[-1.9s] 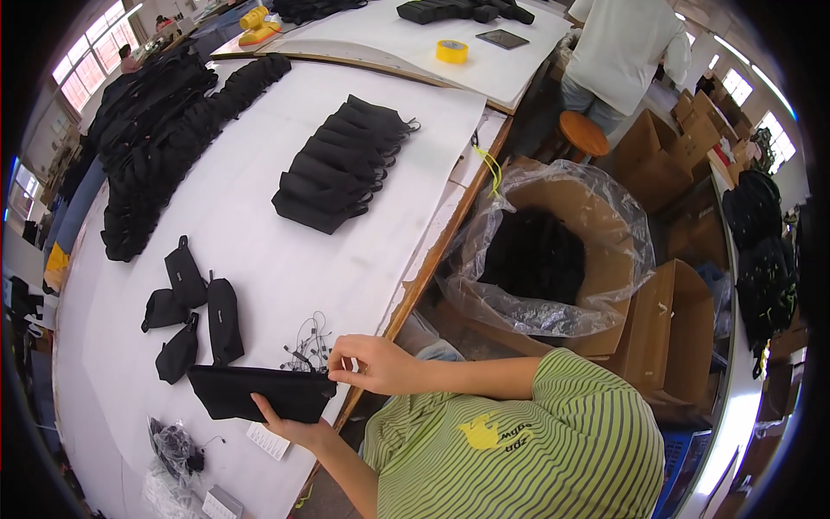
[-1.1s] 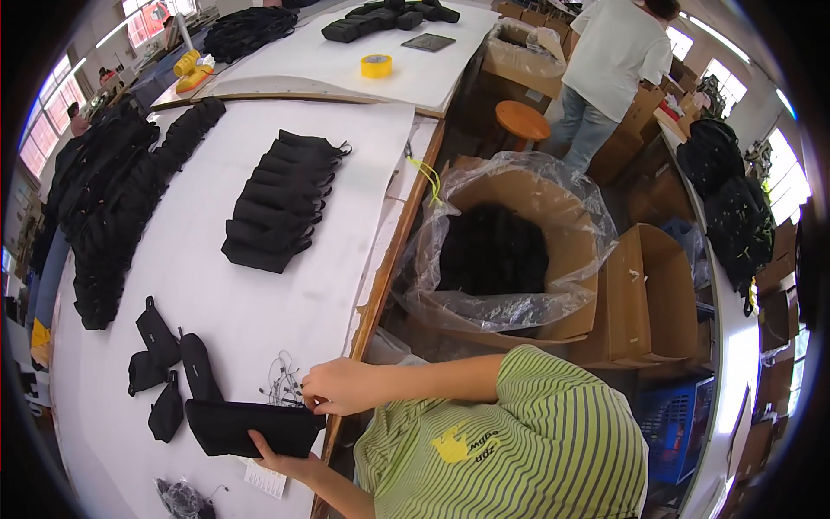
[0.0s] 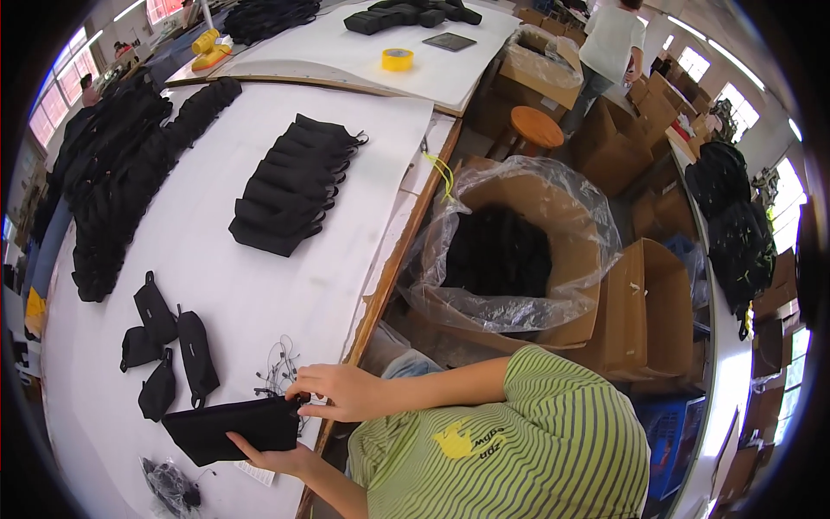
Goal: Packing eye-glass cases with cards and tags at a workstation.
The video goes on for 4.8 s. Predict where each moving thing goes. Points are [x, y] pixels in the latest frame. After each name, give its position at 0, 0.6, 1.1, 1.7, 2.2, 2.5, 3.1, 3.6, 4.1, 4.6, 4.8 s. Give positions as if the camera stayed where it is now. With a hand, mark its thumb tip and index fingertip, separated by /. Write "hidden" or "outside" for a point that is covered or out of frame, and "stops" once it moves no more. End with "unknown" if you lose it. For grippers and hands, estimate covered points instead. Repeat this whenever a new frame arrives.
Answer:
black zippered eyeglass case: [233, 429] [234, 430] [235, 426] [239, 425] [239, 425] [240, 425] [240, 424] [245, 423] [256, 413] stops
left hand: [229, 433]/[229, 413] [230, 433]/[230, 413] [230, 430]/[234, 410] [233, 427]/[236, 408] [232, 427]/[236, 408] [233, 427]/[237, 408] [233, 427]/[235, 408] [237, 424]/[238, 407] [247, 417]/[247, 402] [246, 417]/[247, 402] [242, 421]/[244, 404]
right hand: [305, 411]/[298, 399] [302, 411]/[303, 392] [302, 408]/[294, 393] [302, 408]/[305, 393] [303, 395]/[308, 389] [305, 393]/[308, 386] [304, 398]/[305, 392] [305, 398]/[304, 392] [325, 405]/[326, 400] stops

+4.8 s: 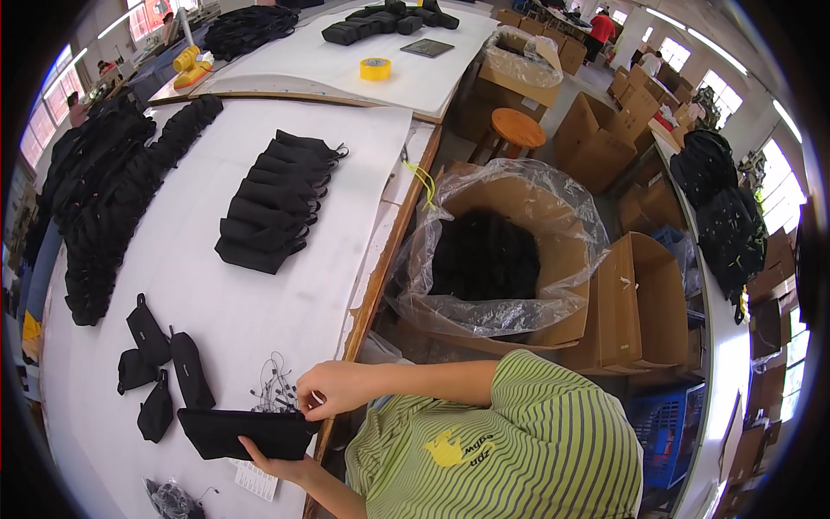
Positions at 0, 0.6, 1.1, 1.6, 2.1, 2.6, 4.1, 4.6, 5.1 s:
black zippered eyeglass case: [248, 433] [244, 437] [241, 426] [241, 435] [249, 451] [253, 448] [254, 408] [293, 412] [289, 405]
left hand: [239, 438]/[240, 421] [236, 439]/[237, 424] [241, 430]/[245, 413] [237, 440]/[243, 418] [251, 453]/[247, 445] [253, 449]/[250, 443] [244, 434]/[251, 405] [269, 443]/[247, 427] [259, 425]/[251, 421]
right hand: [314, 417]/[316, 412] [317, 419]/[317, 413] [308, 402]/[308, 397] [302, 409]/[300, 404] [326, 424]/[318, 420] [315, 416]/[297, 408] [290, 397]/[273, 383] [307, 380]/[300, 387] [322, 406]/[283, 401]

